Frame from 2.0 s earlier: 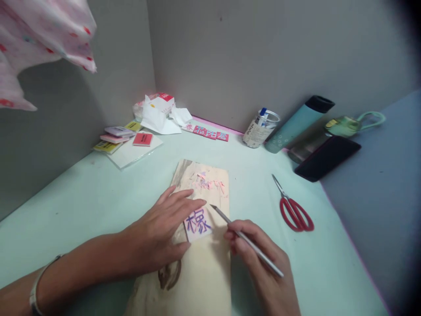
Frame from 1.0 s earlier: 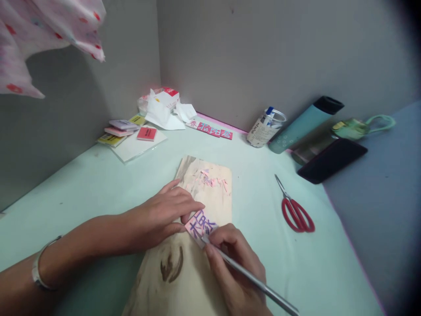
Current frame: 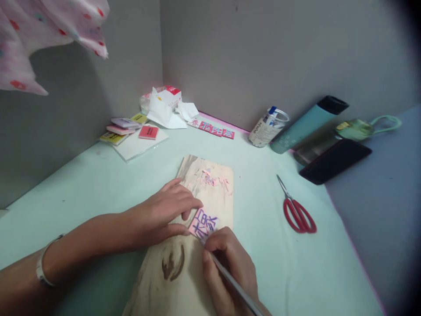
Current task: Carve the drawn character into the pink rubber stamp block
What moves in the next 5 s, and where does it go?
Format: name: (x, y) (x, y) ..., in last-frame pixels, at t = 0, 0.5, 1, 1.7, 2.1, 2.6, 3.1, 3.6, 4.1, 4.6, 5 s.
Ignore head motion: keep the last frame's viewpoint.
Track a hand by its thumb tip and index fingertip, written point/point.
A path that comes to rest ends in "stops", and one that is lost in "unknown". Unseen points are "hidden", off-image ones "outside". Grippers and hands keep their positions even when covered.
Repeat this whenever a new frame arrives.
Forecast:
silver craft knife: (232, 281) (226, 283) (226, 281) (233, 282) (238, 281) (225, 285) (224, 285) (231, 286) (239, 286) (246, 278) (245, 273)
left hand: (191, 229)/(203, 212) (188, 226)/(205, 213) (187, 225)/(204, 213) (192, 236)/(191, 214) (193, 241)/(192, 216) (195, 236)/(195, 216) (195, 236)/(196, 217) (195, 234)/(194, 216) (195, 234)/(196, 216) (195, 235)/(198, 214) (197, 242)/(212, 205)
right hand: (209, 252)/(208, 261) (210, 254)/(204, 263) (210, 253)/(207, 266) (213, 252)/(214, 264) (215, 251)/(218, 266) (215, 258)/(212, 268) (214, 257)/(209, 271) (214, 252)/(216, 269) (215, 249)/(221, 266) (217, 244)/(223, 261) (217, 247)/(223, 259)

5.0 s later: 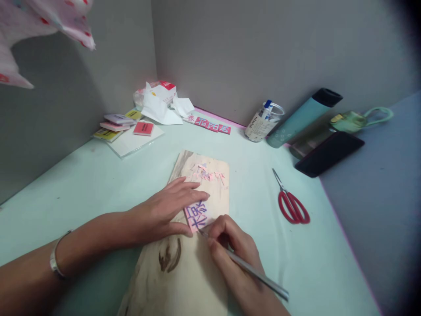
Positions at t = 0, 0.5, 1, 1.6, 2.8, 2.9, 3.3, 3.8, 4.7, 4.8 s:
silver craft knife: (239, 261) (218, 276) (237, 253) (238, 242) (247, 247) (246, 247) (241, 247) (234, 252) (233, 251) (233, 262)
left hand: (193, 234)/(207, 198) (195, 238)/(204, 197) (193, 232)/(206, 200) (193, 223)/(202, 199) (189, 229)/(208, 204) stops
right hand: (212, 238)/(217, 249) (207, 251)/(203, 267) (208, 238)/(206, 246) (210, 228)/(208, 238) (214, 231)/(210, 237) (214, 232)/(209, 240) (208, 231)/(205, 241) (205, 234)/(199, 240) (206, 232)/(203, 245) (205, 233)/(204, 246)

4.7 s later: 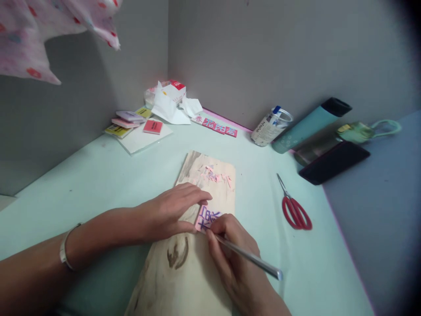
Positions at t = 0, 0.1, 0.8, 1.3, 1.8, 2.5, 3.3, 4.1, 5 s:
pink rubber stamp block with purple character: (207, 219) (208, 219) (203, 216) (201, 218) (201, 218) (201, 217) (201, 218) (197, 216) (195, 210)
silver craft knife: (242, 253) (242, 263) (227, 274) (237, 277) (235, 278) (212, 280) (243, 273) (236, 240) (230, 229)
left hand: (198, 229)/(211, 204) (197, 229)/(210, 204) (199, 232)/(209, 203) (199, 229)/(212, 207) (199, 228)/(215, 205) (199, 234)/(216, 203) (199, 235)/(215, 204) (192, 227)/(210, 205) (190, 225)/(204, 196)
right hand: (215, 233)/(213, 245) (214, 233)/(214, 246) (211, 244)/(212, 257) (212, 242)/(217, 256) (214, 244)/(214, 259) (207, 253)/(200, 273) (216, 245)/(220, 258) (237, 237)/(226, 210) (231, 231)/(224, 221)

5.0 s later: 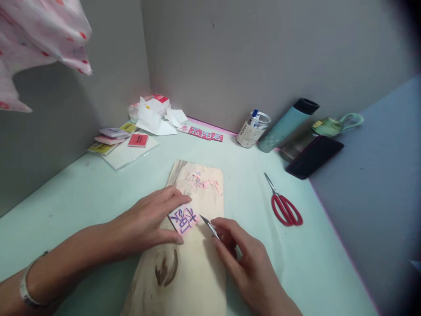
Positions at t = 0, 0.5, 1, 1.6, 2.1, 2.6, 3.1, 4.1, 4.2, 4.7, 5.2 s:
pink rubber stamp block with purple character: (183, 219) (184, 220) (184, 220) (184, 219) (184, 218) (183, 219) (181, 216) (185, 227) (187, 224) (183, 228) (193, 217)
silver craft knife: (216, 235) (209, 238) (210, 237) (211, 236) (209, 232) (209, 232) (207, 232) (218, 225) (218, 224) (222, 225) (223, 225)
left hand: (179, 236)/(192, 204) (183, 232)/(191, 205) (181, 230)/(188, 204) (181, 229)/(188, 205) (181, 227)/(188, 205) (179, 225)/(189, 205) (174, 224)/(192, 199) (192, 229)/(194, 234) (193, 229)/(195, 234) (195, 228)/(193, 232) (195, 226)/(195, 231)
right hand: (218, 237)/(210, 228) (215, 241)/(202, 239) (214, 241)/(204, 242) (214, 239)/(206, 243) (216, 236)/(207, 236) (216, 234)/(207, 238) (217, 233)/(211, 237) (224, 230)/(216, 233) (224, 230)/(216, 233) (226, 230)/(220, 234) (225, 228)/(220, 234)

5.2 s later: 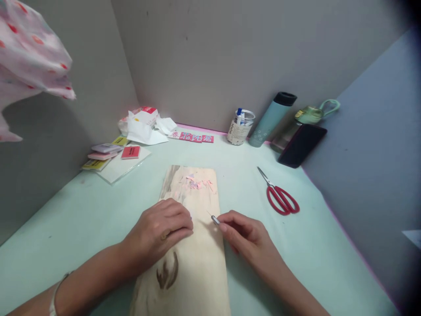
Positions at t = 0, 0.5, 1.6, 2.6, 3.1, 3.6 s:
pink rubber stamp block with purple character: (188, 219) (188, 216) hidden (180, 220) stops
silver craft knife: (217, 222) (217, 223) (216, 225) (204, 239) (203, 237) (203, 235)
left hand: (191, 226)/(192, 232) (189, 227)/(192, 232) (190, 223)/(188, 232) (183, 231)/(186, 204) (183, 229)/(184, 207) (183, 228)/(184, 208)
right hand: (218, 225)/(215, 231) (218, 226)/(215, 233) (219, 227)/(215, 234) (213, 241)/(205, 246) (212, 239)/(205, 245) (212, 237)/(207, 245)

